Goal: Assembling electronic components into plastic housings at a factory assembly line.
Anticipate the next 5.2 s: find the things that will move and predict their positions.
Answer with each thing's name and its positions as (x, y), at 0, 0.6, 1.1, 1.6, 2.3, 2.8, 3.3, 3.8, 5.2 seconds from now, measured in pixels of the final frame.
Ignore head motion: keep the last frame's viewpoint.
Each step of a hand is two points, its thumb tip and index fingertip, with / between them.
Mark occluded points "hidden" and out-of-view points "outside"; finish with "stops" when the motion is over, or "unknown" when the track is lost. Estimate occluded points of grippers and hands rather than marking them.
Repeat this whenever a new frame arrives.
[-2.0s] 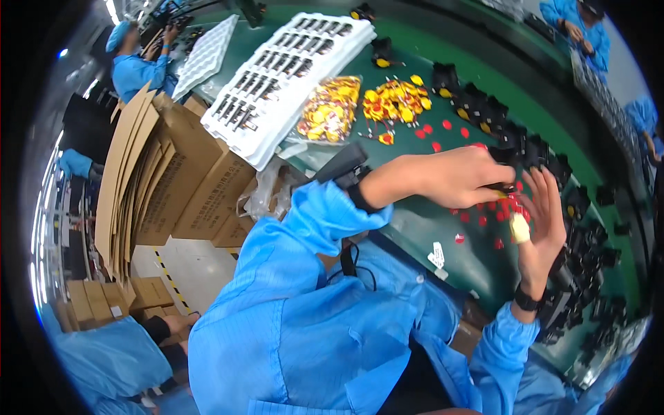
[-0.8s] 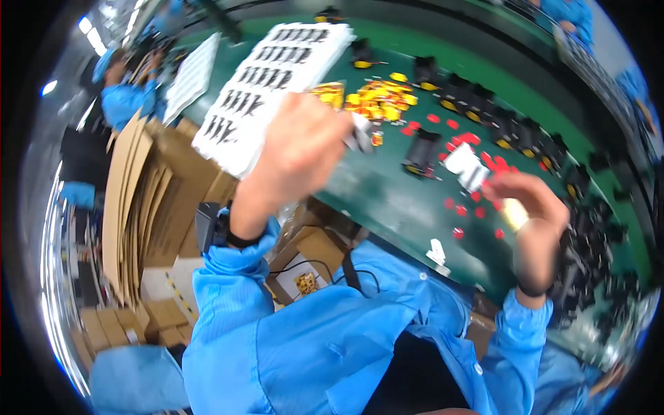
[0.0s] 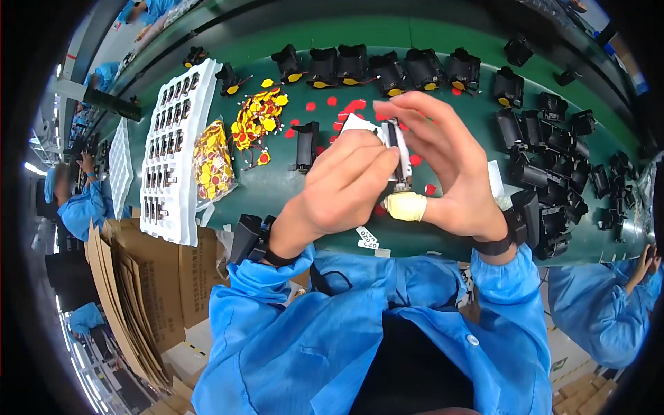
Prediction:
black plastic housing: (306, 146) (306, 146) (306, 146) (306, 146) (306, 146) (330, 152) (371, 148) (398, 140) (395, 145)
thermal printer mechanism: (398, 156) (395, 164) (388, 164) (392, 165) (454, 110) (431, 116) (400, 131) (446, 134) (407, 137)
white test paper slip: (393, 147) (387, 156) (383, 157) (387, 154) (425, 129) (448, 158) stops
left hand: (377, 169)/(396, 150) (389, 165)/(391, 168) (387, 168)/(389, 170) (389, 169)/(378, 178) (401, 134)/(381, 126) (337, 177)/(337, 142) (360, 177)/(362, 146) (377, 176)/(390, 139) (379, 183)/(384, 143)
right hand: (391, 205)/(402, 102) (398, 195)/(395, 126) (398, 192)/(382, 131) (405, 187)/(392, 138) (449, 124)/(470, 68) (426, 136)/(437, 72) (402, 153)/(408, 88) (439, 193)/(461, 67) (404, 183)/(412, 100)

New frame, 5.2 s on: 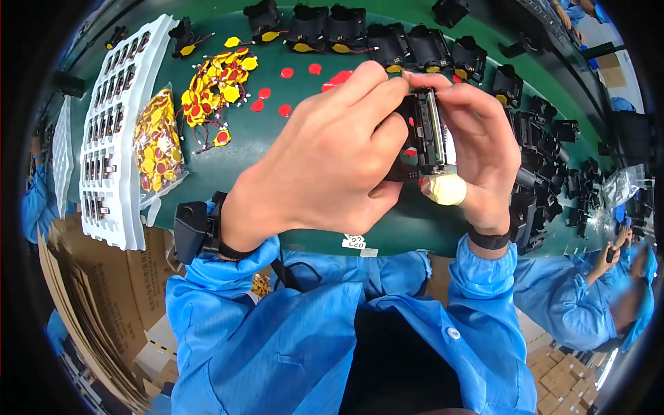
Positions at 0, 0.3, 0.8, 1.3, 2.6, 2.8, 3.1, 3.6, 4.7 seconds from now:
black plastic housing: (407, 135) (407, 136) (389, 140) (389, 140) (420, 125) (424, 151) (430, 170) outside hidden
thermal printer mechanism: (431, 131) (428, 131) (423, 132) (413, 136) (423, 129) (424, 129) (434, 156) hidden hidden
left hand: (378, 177)/(397, 131) (377, 177)/(395, 133) (373, 172)/(385, 126) (372, 170)/(378, 127) (396, 158)/(388, 147) (389, 173)/(379, 155) (392, 192)/(374, 172) outside outside
right hand: (423, 186)/(440, 86) (421, 187)/(438, 88) (426, 188)/(417, 114) (411, 171)/(405, 95) (408, 133)/(432, 128) (418, 144)/(426, 117) (429, 141)/(409, 112) (476, 113)/(455, 93) (443, 96)/(438, 92)

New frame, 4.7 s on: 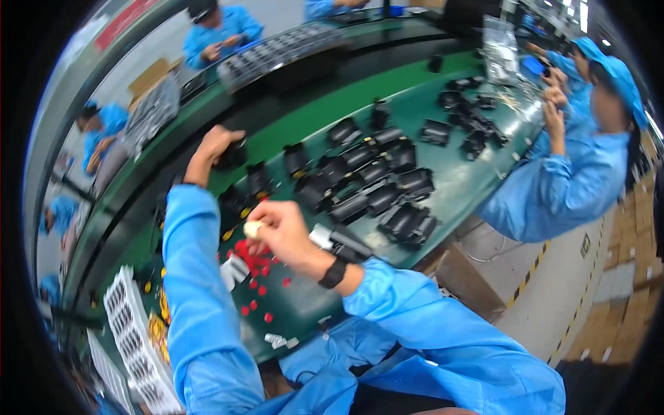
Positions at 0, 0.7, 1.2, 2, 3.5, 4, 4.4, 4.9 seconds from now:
black plastic housing: (232, 156) (189, 260) (213, 267) (183, 267) (194, 272) (198, 260) (214, 255) (214, 255)
black plastic housing: hidden hidden hidden (222, 274) (235, 243) (252, 217) (252, 219) (259, 224)
white paper slip: hidden hidden hidden hidden hidden (231, 263) (239, 258) (198, 284)
left hand: (241, 132)/(230, 144) (202, 257)/(195, 272) (232, 269)/(222, 271) (187, 275)/(188, 275) (207, 280)/(205, 271) (214, 272)/(209, 259) (231, 271)/(233, 256) (210, 303)/(204, 301)
right hand: (250, 228)/(246, 228) (235, 251)/(229, 226) (239, 241)/(240, 234) (239, 297)/(223, 258) (253, 245)/(254, 235) (267, 205)/(274, 204) (266, 212)/(270, 208) (271, 202)/(276, 197)

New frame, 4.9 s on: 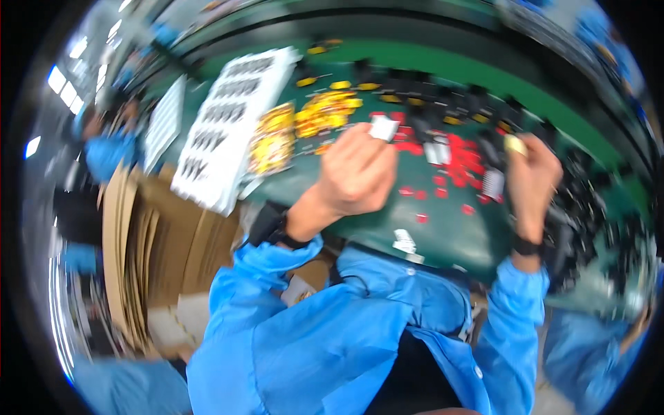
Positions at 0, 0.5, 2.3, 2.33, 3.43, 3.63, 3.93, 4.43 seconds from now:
black plastic housing: (420, 124) (420, 124) (420, 124) (420, 124) (420, 124) (420, 124) (420, 124) (445, 139)
thermal printer mechanism: hidden (224, 145) (458, 172) (458, 173) (448, 196) (488, 161) (493, 159) (505, 155)
white test paper slip: hidden hidden (454, 167) (454, 169) (441, 194) (398, 143) (387, 129) hidden
left hand: (386, 156)/(390, 149) (221, 134)/(213, 137) (456, 171)/(451, 182) (456, 172)/(451, 182) (441, 193)/(430, 197) (397, 154)/(386, 155) (390, 140)/(367, 138) (432, 157)/(445, 125)
right hand: (512, 142)/(515, 142) (513, 156)/(509, 143) (459, 198)/(470, 156) (459, 198)/(470, 156) (447, 205)/(455, 168) (466, 186)/(497, 152) (471, 178)/(507, 146) (491, 176)/(519, 139)

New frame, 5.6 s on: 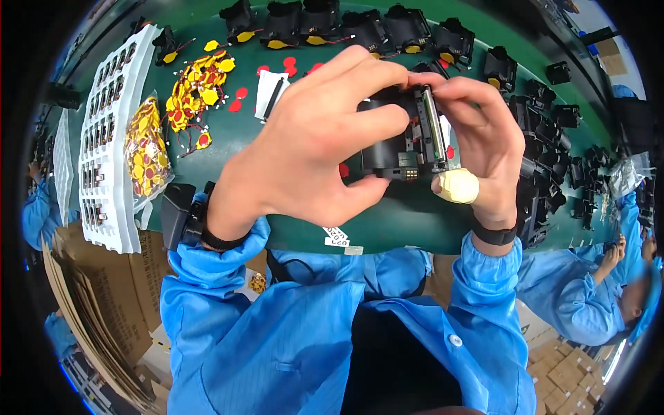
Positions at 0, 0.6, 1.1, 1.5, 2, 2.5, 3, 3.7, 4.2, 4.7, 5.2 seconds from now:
black plastic housing: (390, 140) (403, 139) (398, 150) (413, 151) (481, 64) outside outside stops
thermal printer mechanism: (432, 129) (437, 138) (419, 146) (434, 144) (452, 60) hidden hidden hidden hidden hidden hidden
thermal printer mechanism: hidden hidden hidden hidden hidden hidden hidden (148, 62) (409, 148) (406, 134) (400, 147)
left hand: (367, 169)/(398, 123) (378, 176)/(414, 126) (369, 186)/(397, 124) (376, 188)/(402, 130) (409, 72)/(430, 43) outside (98, 118)/(96, 123) (146, 85)/(139, 75) (375, 149)/(410, 124) (403, 135)/(393, 148) (399, 148)/(384, 156)
right hand: (434, 186)/(442, 83) (439, 183)/(437, 107) (429, 161)/(415, 112) (440, 145)/(407, 110) (460, 108)/(464, 71) (472, 98)/(469, 84) (482, 124)/(474, 102) (462, 140)/(454, 121) (415, 199)/(413, 94) (398, 173)/(423, 107) (402, 180)/(409, 117)

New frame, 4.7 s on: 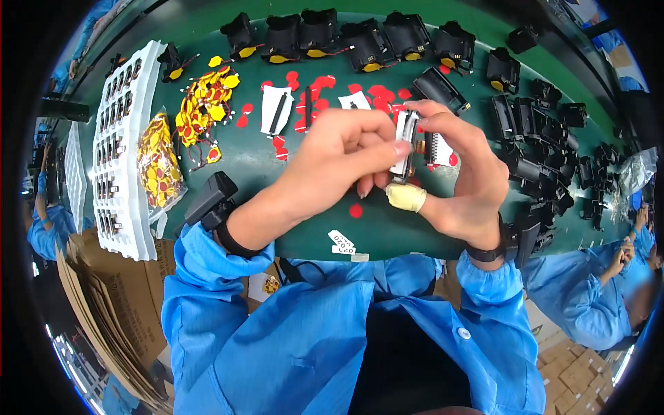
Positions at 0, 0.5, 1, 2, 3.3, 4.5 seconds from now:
black plastic housing: (440, 91) (440, 91) (440, 91) (440, 91) (414, 147) (398, 145)
thermal printer mechanism: (406, 146) (401, 159) (406, 160) (538, 115) (457, 140) (411, 146)
white test paper slip: (402, 140) (396, 155) (405, 154) (444, 144) hidden hidden
left hand: (402, 148)/(394, 160) (400, 159)/(386, 167) (404, 165)/(393, 176) (447, 127)/(426, 87) (385, 181)/(405, 137) (345, 175)/(369, 125)
right hand: (399, 184)/(420, 120) (405, 190)/(407, 131) (400, 193)/(411, 136) (530, 123)/(551, 102) (442, 194)/(466, 101) (409, 199)/(419, 125)

